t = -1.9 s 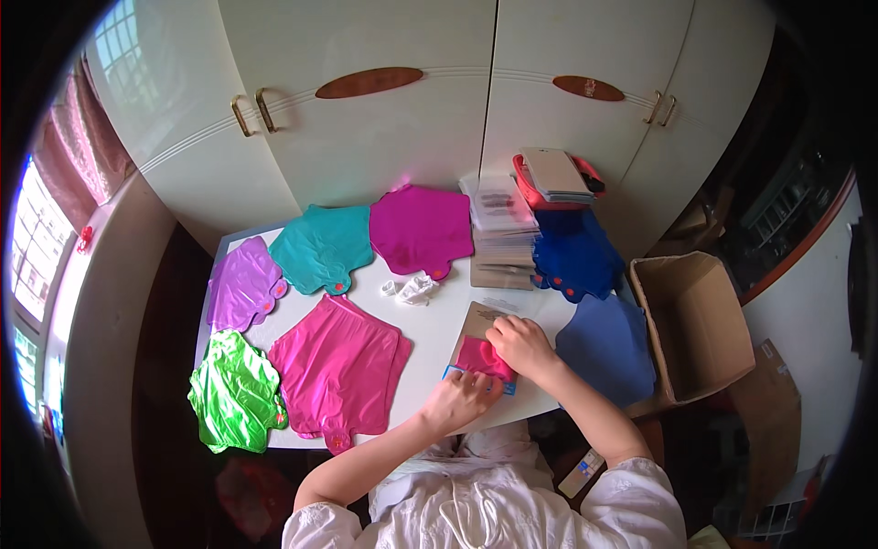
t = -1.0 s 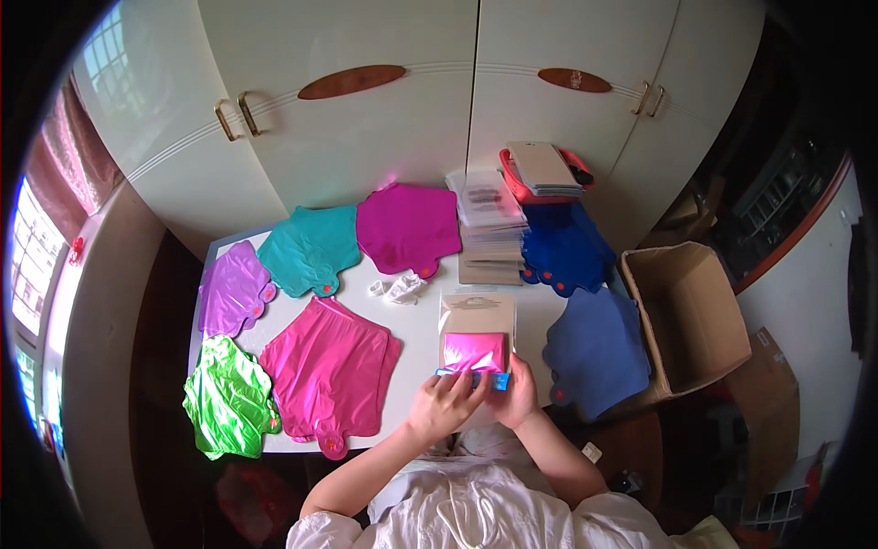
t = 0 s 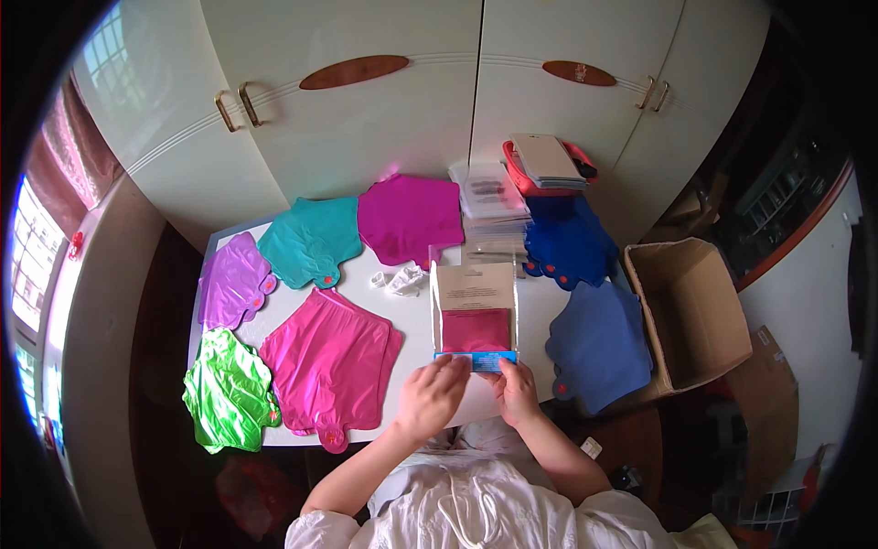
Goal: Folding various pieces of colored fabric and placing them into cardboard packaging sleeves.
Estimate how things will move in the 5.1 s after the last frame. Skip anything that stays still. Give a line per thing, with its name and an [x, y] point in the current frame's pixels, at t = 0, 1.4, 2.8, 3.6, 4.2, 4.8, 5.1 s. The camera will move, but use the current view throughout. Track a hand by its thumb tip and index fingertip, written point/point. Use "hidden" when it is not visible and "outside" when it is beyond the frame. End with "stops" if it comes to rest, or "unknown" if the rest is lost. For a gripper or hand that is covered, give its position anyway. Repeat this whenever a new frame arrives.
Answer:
cardboard sleeve package with folded pink fabric: [475, 318] [454, 322] [456, 319] [444, 378] [449, 389] [442, 380] [447, 389]
left hand: [458, 381]/[469, 364] [436, 367]/[431, 357] [437, 371]/[431, 364] [405, 406]/[405, 392] [406, 410]/[407, 400] stops
right hand: [501, 360]/[487, 357] [484, 363]/[480, 359] [457, 383]/[460, 372] [510, 359]/[503, 358] [520, 384]/[479, 370] [505, 367]/[498, 350] [511, 368]/[497, 361]

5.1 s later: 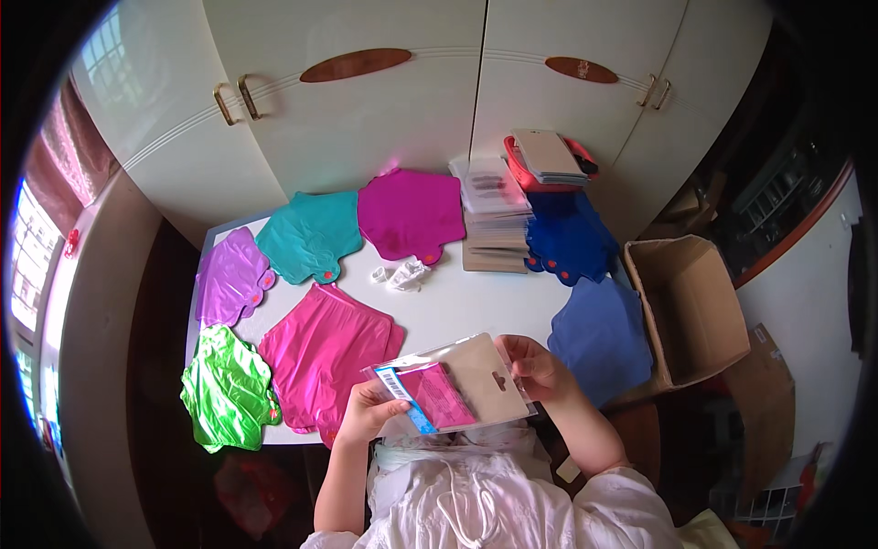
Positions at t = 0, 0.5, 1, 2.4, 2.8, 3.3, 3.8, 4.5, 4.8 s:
cardboard sleeve package with folded pink fabric: [451, 386] [437, 359] [463, 346] [453, 332] stops
left hand: [405, 406]/[405, 397] [398, 386]/[394, 376] [421, 385]/[410, 364] [452, 383]/[454, 372] [457, 378]/[450, 366] [448, 378]/[451, 364] [443, 379]/[442, 374] [457, 382]/[458, 376] [459, 384]/[459, 378]
right hand: [516, 363]/[502, 357] [504, 338]/[496, 329] [502, 319]/[500, 315] [493, 253]/[491, 250] [495, 249]/[501, 241] [510, 316]/[508, 308] [489, 423]/[487, 418] [504, 416]/[500, 412] [504, 412]/[499, 410]

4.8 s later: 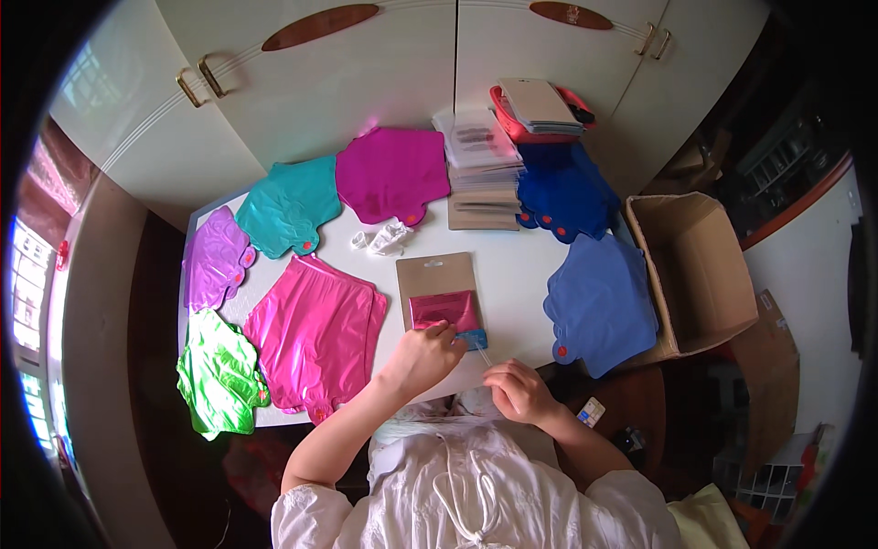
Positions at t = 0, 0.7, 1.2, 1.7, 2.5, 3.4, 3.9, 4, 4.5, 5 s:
left hand: [450, 353]/[449, 347] [449, 344]/[446, 344] [450, 343]/[448, 341] [463, 352]/[462, 316] [468, 357]/[462, 306] [471, 362]/[459, 304] [471, 360]/[454, 300] [464, 357]/[448, 301] [478, 370]/[479, 359] [482, 363]/[480, 356]
right hand: [497, 383]/[492, 382] [495, 389]/[489, 387] [481, 387]/[478, 381] [479, 410]/[476, 368] [470, 394]/[477, 359] [484, 348]/[478, 332] [472, 320]/[468, 300] [472, 323]/[469, 302] [480, 337]/[466, 299] [488, 343]/[466, 307]

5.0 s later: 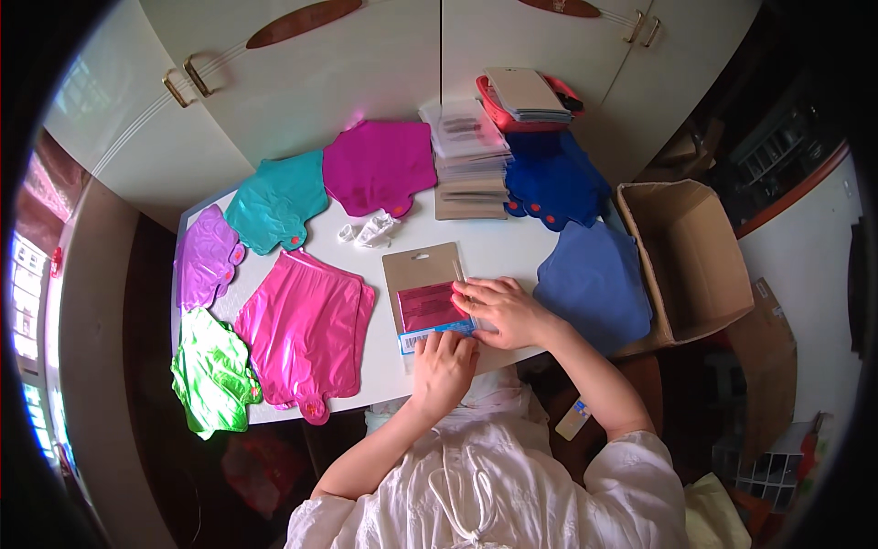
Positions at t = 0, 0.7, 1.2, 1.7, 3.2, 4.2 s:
cardboard sleeve package with folded pink fabric: [428, 298] [428, 298] [429, 299] [428, 312] [420, 316] [409, 307]
left hand: [473, 354]/[470, 346] [479, 353]/[474, 347] [475, 356]/[471, 352] [348, 388]/[346, 387] [412, 365]/[386, 354] [398, 356]/[399, 348]
right hand: [479, 333]/[455, 297] [483, 321]/[454, 300] [470, 332]/[454, 303] [473, 345]/[454, 316] [458, 354]/[460, 312] [461, 339]/[458, 353]

